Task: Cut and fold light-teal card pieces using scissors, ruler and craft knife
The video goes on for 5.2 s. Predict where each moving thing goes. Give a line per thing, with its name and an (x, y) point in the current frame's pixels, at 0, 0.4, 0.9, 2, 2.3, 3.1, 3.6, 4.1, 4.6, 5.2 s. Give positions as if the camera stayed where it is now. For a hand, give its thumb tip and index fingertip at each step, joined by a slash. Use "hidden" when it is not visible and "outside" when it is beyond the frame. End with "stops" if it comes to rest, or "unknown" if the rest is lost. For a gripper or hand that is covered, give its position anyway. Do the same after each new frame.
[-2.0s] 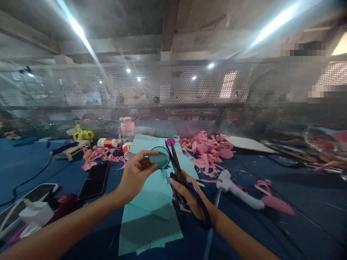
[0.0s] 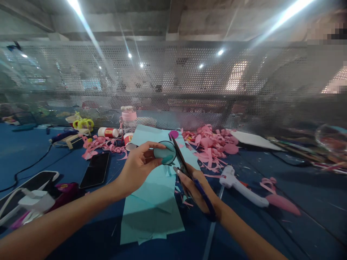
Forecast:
dark blue-handled scissors: (188, 175) (188, 174) (187, 174) (186, 173) (185, 174) (185, 175) (190, 167) (193, 168) (182, 168) (186, 164)
thin black ring: (165, 153) (164, 152) (164, 152) (161, 153) (160, 153) (156, 154) (155, 150) (164, 156) (142, 156) hidden
small teal card circle: (164, 154) (163, 153) (163, 153) (160, 153) (158, 154) (154, 154) (154, 150) (160, 155) (142, 156) (129, 161)
left hand: (167, 160)/(164, 150) (166, 158)/(164, 148) (165, 158)/(165, 148) (159, 159)/(162, 150) (157, 159)/(161, 151) (152, 159)/(157, 152) (155, 155)/(158, 144) (163, 159)/(162, 146) (139, 157)/(144, 152) (130, 162)/(131, 157)
right hand: (176, 170)/(179, 178) (176, 170)/(181, 177) (175, 171)/(179, 179) (173, 173)/(179, 177) (172, 172)/(179, 177) (173, 173)/(183, 179) (179, 164)/(188, 171) (184, 162)/(191, 170) (177, 168)/(184, 171) (181, 164)/(187, 168)

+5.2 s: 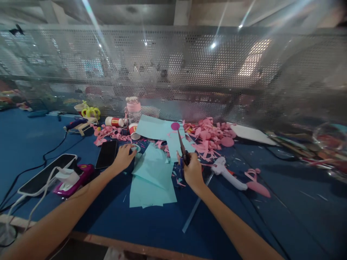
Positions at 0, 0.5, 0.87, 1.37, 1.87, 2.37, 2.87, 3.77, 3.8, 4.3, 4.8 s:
dark blue-handled scissors: (184, 154) (172, 165) (183, 160) (188, 157) (193, 156) (188, 152) (187, 152) (186, 157) stops
trimmed teal card sheet: (153, 166) (151, 162) (145, 150) (150, 137) (152, 129) (152, 130) (154, 130) (158, 129) stops
left hand: (136, 149)/(137, 145) (147, 168)/(143, 149) (130, 146)/(139, 142) unknown
right hand: (179, 154)/(185, 157) (170, 165)/(174, 166) (177, 156)/(182, 163) (182, 153)/(185, 161) (187, 151)/(188, 159) (183, 155)/(189, 158) (185, 157)/(195, 154) (156, 162)/(164, 144) (155, 161)/(164, 145) (156, 166)/(163, 152) (153, 176)/(156, 156)

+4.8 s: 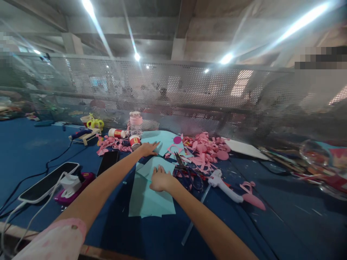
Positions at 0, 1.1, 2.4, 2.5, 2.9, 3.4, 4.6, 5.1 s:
notched teal card sheet: (156, 169) (163, 133) (184, 137) (185, 137) (149, 162) hidden hidden (155, 161)
left hand: (157, 155)/(159, 144) (149, 132)/(149, 132) (151, 154)/(154, 144) (154, 171)/(161, 155) (148, 219)/(178, 189) (157, 163)/(164, 156) unknown
right hand: (152, 187)/(155, 168) (170, 142)/(171, 140) unknown

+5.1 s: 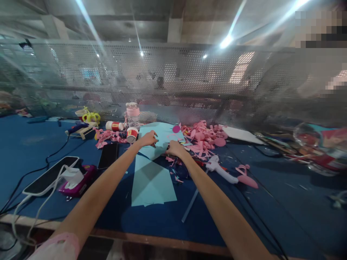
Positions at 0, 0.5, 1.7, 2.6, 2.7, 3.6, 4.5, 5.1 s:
stacked teal card sheets: (153, 183) (153, 183) (153, 183) (153, 183) (153, 183) (152, 172) (156, 181) (159, 181)
left hand: (155, 141)/(156, 136) (158, 149)/(159, 138) (152, 136)/(153, 138) (135, 149)/(137, 155) (136, 148)/(138, 154) (144, 154)/(145, 155) (151, 176)/(155, 177) (150, 179)/(156, 182)
right hand: (165, 147)/(167, 143) (164, 145)/(166, 143) (167, 148)/(175, 140) (152, 201)/(143, 174) (150, 200)/(141, 179) (154, 185)/(151, 170) (173, 162)/(172, 158) (216, 171)/(222, 164)

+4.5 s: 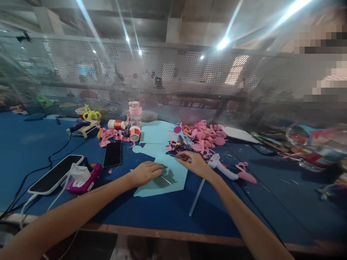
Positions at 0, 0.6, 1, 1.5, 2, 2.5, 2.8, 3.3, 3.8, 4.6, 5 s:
white hot glue gun: (221, 167) (218, 162) (221, 152) (185, 158) (181, 160) (181, 160) (181, 160) (201, 152) (219, 165) stops
stacked teal card sheets: (163, 178) (165, 179) (164, 182) (166, 186) (165, 186) (165, 187) (165, 186) (163, 194) stops
left hand: (158, 174)/(161, 175) (156, 177)/(161, 180) (160, 180)/(169, 177) (160, 186)/(162, 190) (159, 185)/(161, 188) (158, 186)/(160, 188) (159, 185)/(161, 188) (160, 192)/(163, 191) (152, 162)/(156, 161) (146, 149)/(150, 150) (162, 184)/(158, 162)
right hand: (178, 160)/(177, 157) (218, 168)/(224, 162) (213, 151)/(209, 155) (182, 155)/(180, 166) (178, 157)/(179, 170) (177, 157)/(179, 171) (177, 157)/(179, 170) (197, 154)/(197, 160) (217, 161)/(223, 159) (172, 162)/(174, 167) (171, 163)/(174, 168)

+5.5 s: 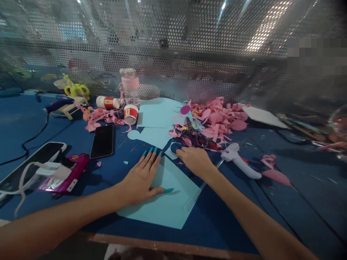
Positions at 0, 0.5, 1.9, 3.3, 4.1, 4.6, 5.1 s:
stacked teal card sheets: (164, 196) (164, 196) (164, 194) (164, 195) (157, 196) (157, 196) (155, 194)
left hand: (164, 190)/(162, 157) (165, 192)/(160, 155) (167, 200)/(168, 163) (167, 201)/(170, 164) (161, 180)/(159, 144) (160, 169)/(159, 141) (162, 171)/(159, 140)
right hand: (177, 155)/(179, 156) (194, 144)/(193, 148) (169, 174)/(173, 151) (171, 175)/(174, 159) (167, 171)/(171, 154) (172, 165)/(180, 162) (167, 169)/(180, 161)

